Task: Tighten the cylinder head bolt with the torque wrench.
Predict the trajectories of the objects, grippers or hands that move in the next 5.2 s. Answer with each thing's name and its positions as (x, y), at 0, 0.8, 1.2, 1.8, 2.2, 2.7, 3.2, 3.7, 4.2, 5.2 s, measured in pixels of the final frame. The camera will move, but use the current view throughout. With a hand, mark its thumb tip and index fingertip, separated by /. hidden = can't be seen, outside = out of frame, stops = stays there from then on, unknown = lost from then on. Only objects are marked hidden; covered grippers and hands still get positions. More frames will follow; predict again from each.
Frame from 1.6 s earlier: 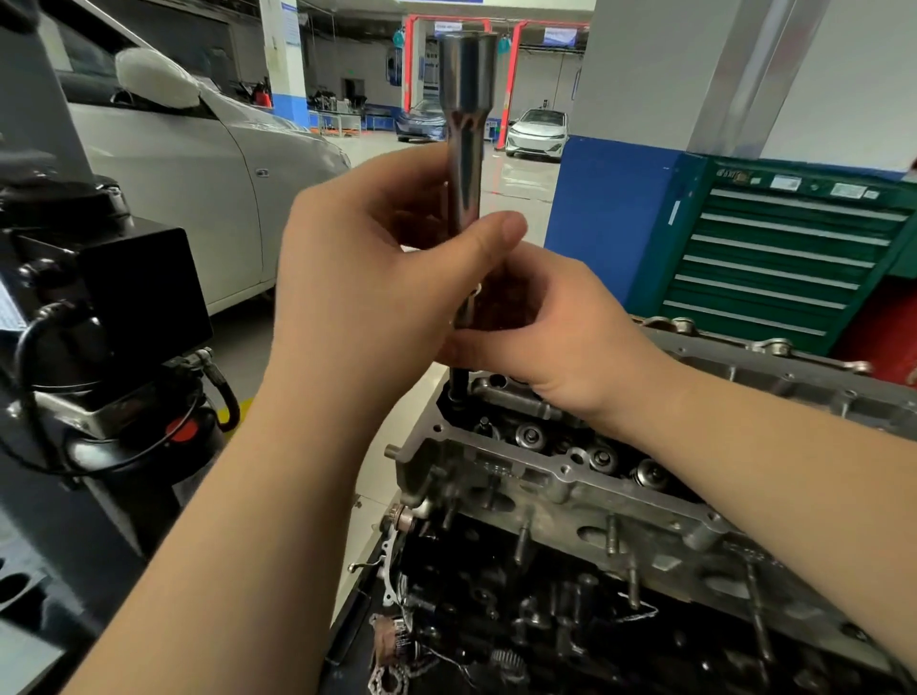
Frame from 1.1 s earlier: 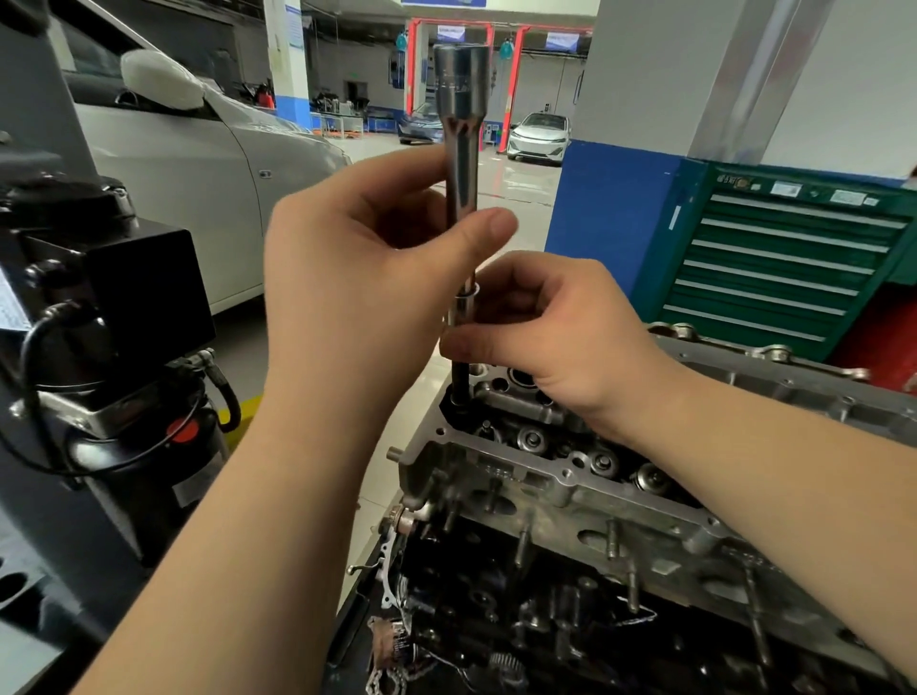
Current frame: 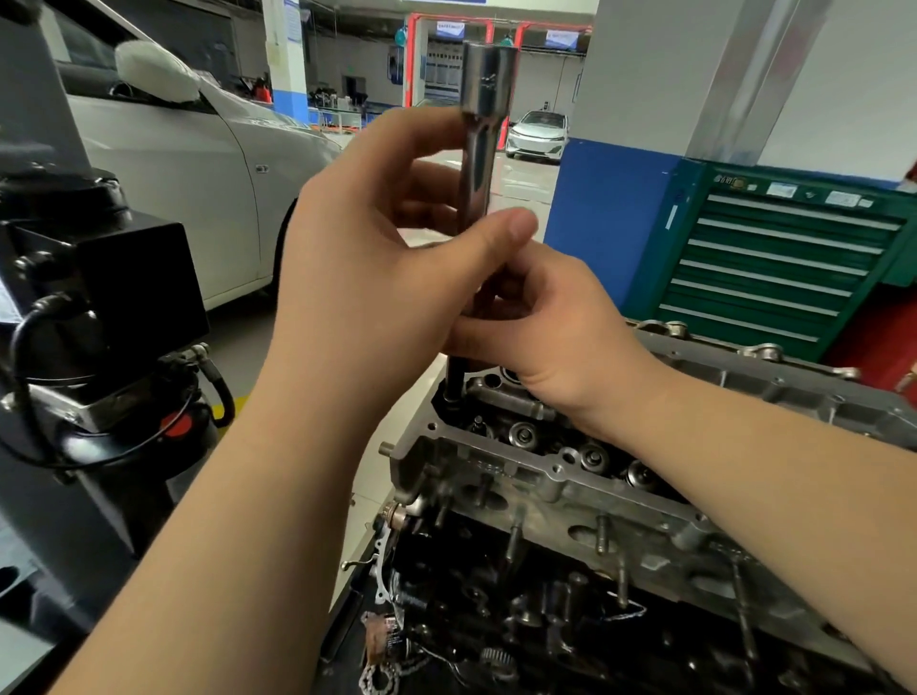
chrome extension bar with black bit socket: (473, 212) (469, 205) (478, 209) (470, 200) (475, 191) (480, 239) (476, 245) (471, 242) (482, 106) (478, 244)
left hand: (511, 220)/(487, 133) (490, 219)/(482, 124) (509, 222)/(486, 122) (503, 210)/(470, 117) (495, 206)/(482, 140) (476, 215)/(481, 130) (472, 215)/(470, 90) (477, 174)/(446, 43) (552, 17)/(536, 106) (548, 48)/(533, 94)
right hand: (426, 334)/(448, 285) (454, 320)/(433, 308) (441, 327)/(446, 297) (438, 315)/(431, 293) (424, 335)/(452, 292) (423, 328)/(449, 271) (433, 345)/(450, 282) (443, 349)/(436, 313) (475, 326)/(455, 349) (449, 337)/(436, 315)

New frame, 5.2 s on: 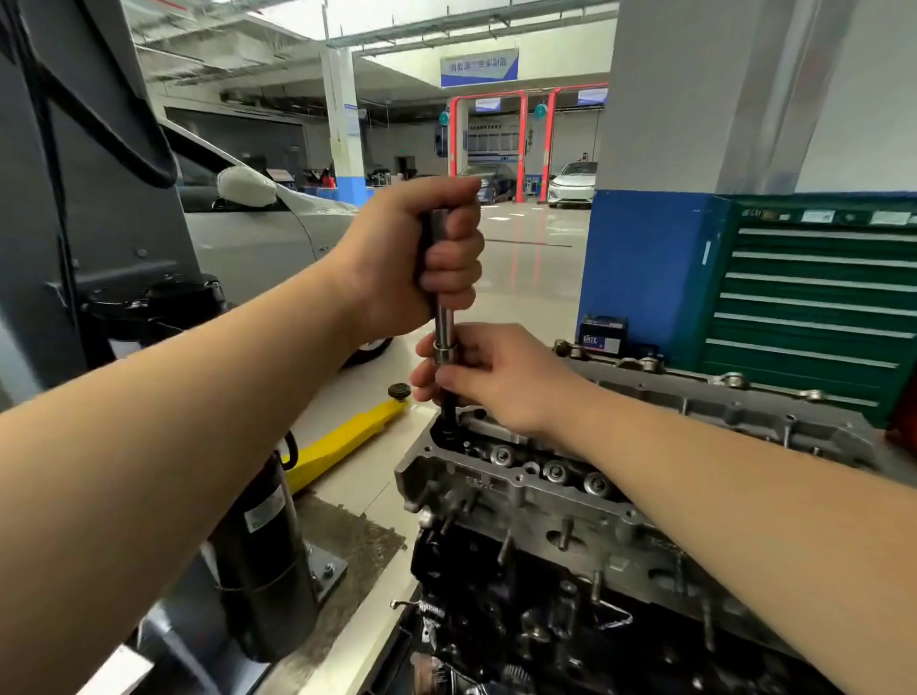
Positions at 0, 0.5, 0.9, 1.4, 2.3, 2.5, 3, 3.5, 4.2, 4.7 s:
chrome extension bar with black bit socket: (444, 315) (449, 322) (422, 222) (442, 332) (432, 318) (432, 220) (445, 322) hidden hidden (437, 335)
left hand: (472, 193)/(455, 228) (489, 196)/(457, 221) (486, 196)/(449, 213) (497, 228)/(446, 246) (461, 206)/(442, 236) (458, 204)/(465, 236) (462, 206)/(454, 240) (459, 207)/(467, 239) (429, 199)/(464, 235) (455, 212)/(427, 253)
right hand: (437, 381)/(426, 365) (432, 366)/(414, 351) (438, 370)/(454, 395) (436, 378)/(424, 362) (423, 385)/(426, 379) (464, 374)/(484, 388) (437, 376)/(431, 364) (458, 371)/(467, 391) (445, 368)/(451, 390) (437, 374)/(423, 362)

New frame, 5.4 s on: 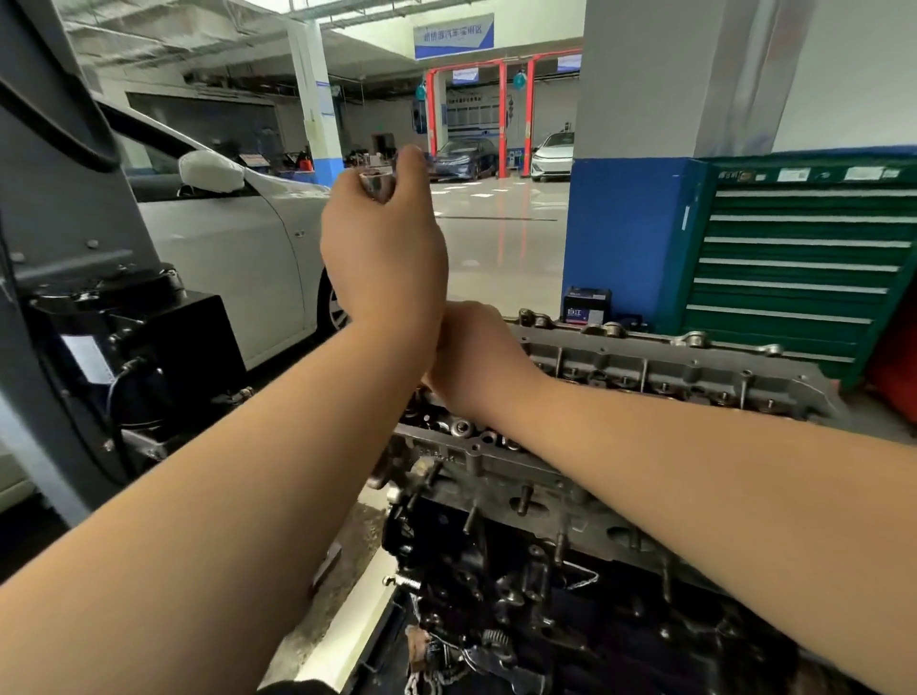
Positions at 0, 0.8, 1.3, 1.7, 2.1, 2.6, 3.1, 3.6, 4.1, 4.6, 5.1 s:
chrome extension bar with black bit socket: (377, 186) (394, 309) (394, 314) (396, 318) (392, 323) (386, 202) (390, 208) (393, 204) (363, 207) (367, 318) (403, 284)
ratchet wrench with red and black handle: hidden hidden hidden outside outside (588, 207) (537, 117) (428, 137) (407, 188) (390, 123) (425, 134)
left hand: (405, 153)/(401, 211) (419, 190)/(369, 220) (421, 190)/(375, 225) (428, 194)/(378, 219) (435, 199)/(398, 230) (438, 204)/(404, 229) (441, 207)/(408, 225) (436, 213)/(413, 239) (423, 222)/(411, 221) (420, 224)/(382, 229) (455, 135)/(464, 127)
right hand: (431, 344)/(432, 364) (627, 333)/(617, 309) outside outside (796, 219)/(780, 221) (420, 58)/(377, 95) (350, 110)/(322, 162) (327, 110)/(388, 150) (381, 133)/(401, 171) (231, 91)/(273, 166) (465, 74)/(480, 154)

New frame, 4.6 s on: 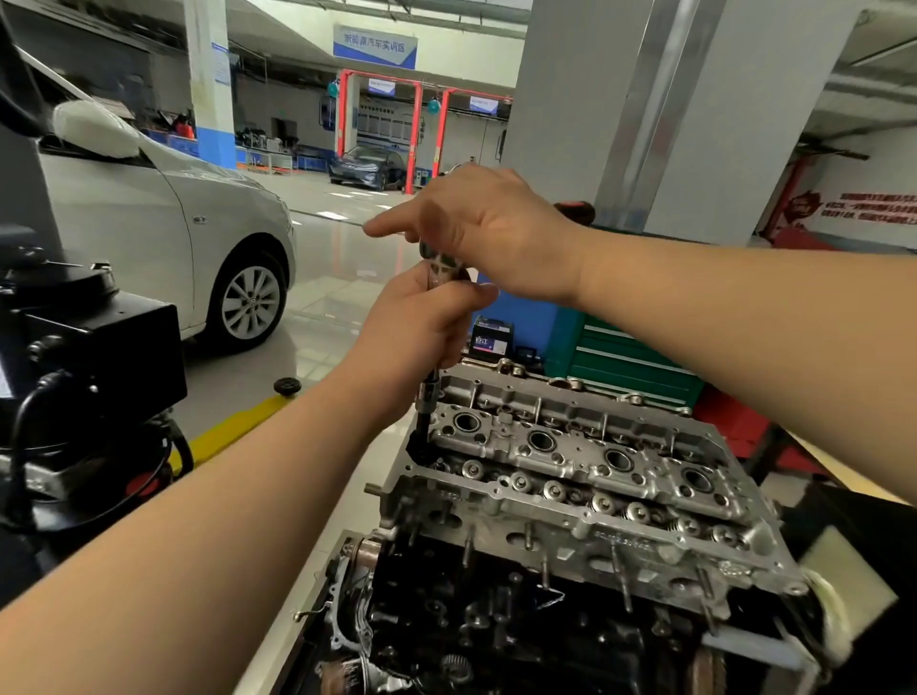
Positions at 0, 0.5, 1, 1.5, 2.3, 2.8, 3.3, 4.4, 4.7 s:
chrome extension bar with black bit socket: (431, 375) (438, 338) (452, 336) (440, 330) (437, 338) (454, 341) (459, 341) (445, 340) (444, 338)
ratchet wrench with red and black handle: (509, 229) (534, 244) (559, 259) (633, 244) (663, 260) (694, 287) (669, 277) (657, 269) (628, 252)
left hand: (487, 299)/(462, 302) (513, 225)/(510, 215) (545, 269)/(486, 271) (509, 256)/(496, 266) (491, 244)/(479, 251) (520, 268)/(510, 274) (530, 266)/(525, 273) (513, 241)/(491, 251) (498, 245)/(484, 251)
right hand: (403, 187)/(361, 224) (531, 181)/(532, 246) (583, 270)/(644, 273) (542, 258)/(550, 259) (530, 255)/(543, 263) unknown

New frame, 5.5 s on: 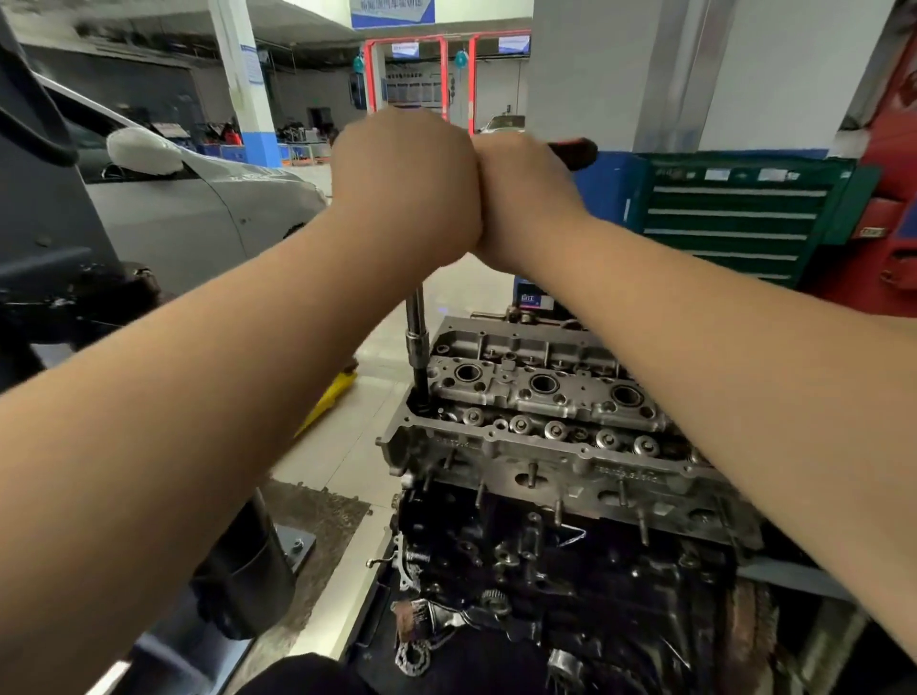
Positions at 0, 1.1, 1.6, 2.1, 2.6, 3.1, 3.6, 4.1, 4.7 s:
chrome extension bar with black bit socket: (415, 308) (411, 297) (419, 350) (412, 289) (401, 278) (416, 268) (403, 273) (417, 269) (411, 270)
ratchet wrench with red and black handle: (559, 153) (593, 164) (555, 141) (585, 168) (625, 194) (581, 217) (429, 178) (420, 178) (591, 242)
left hand: (438, 184)/(432, 189) (436, 194)/(429, 198) (446, 177)/(446, 190) (453, 190)/(439, 201) (465, 200)/(442, 198) (440, 269)/(441, 287) (456, 273)/(421, 309) (450, 256)/(430, 317) (442, 289)/(432, 312)
right hand: (479, 192)/(468, 192) (455, 207)/(468, 198) (481, 197)/(474, 198) (491, 190)/(482, 198) (484, 201)/(479, 204) (475, 215)/(479, 207) (431, 190)/(456, 193) (390, 199)/(387, 199) (489, 209)/(477, 213)

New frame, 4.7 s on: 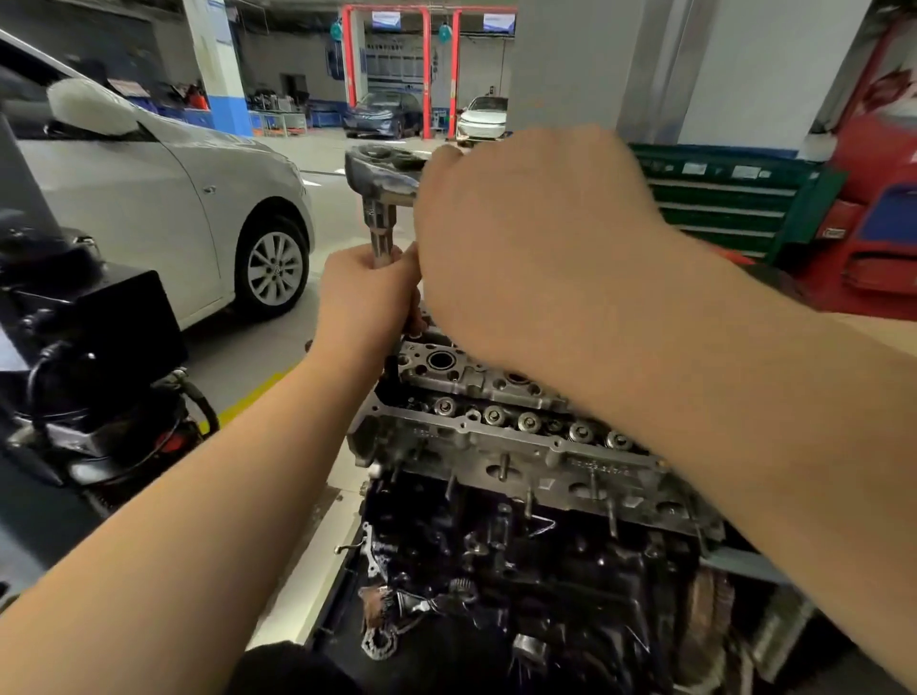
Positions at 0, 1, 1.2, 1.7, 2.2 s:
chrome extension bar with black bit socket: (381, 249) (365, 279) (380, 288) (376, 219) (385, 335)
ratchet wrench with red and black handle: (573, 226) (489, 143) (410, 148) (530, 158) (553, 160)
left hand: (414, 271)/(403, 296) (427, 252)/(385, 261) (413, 247)/(404, 254) (391, 229)/(405, 243) (418, 259)/(392, 276)
right hand: (466, 185)/(453, 190) (396, 165)/(382, 146) (380, 213)/(365, 167) (365, 139)/(420, 161) (317, 142)/(389, 172)

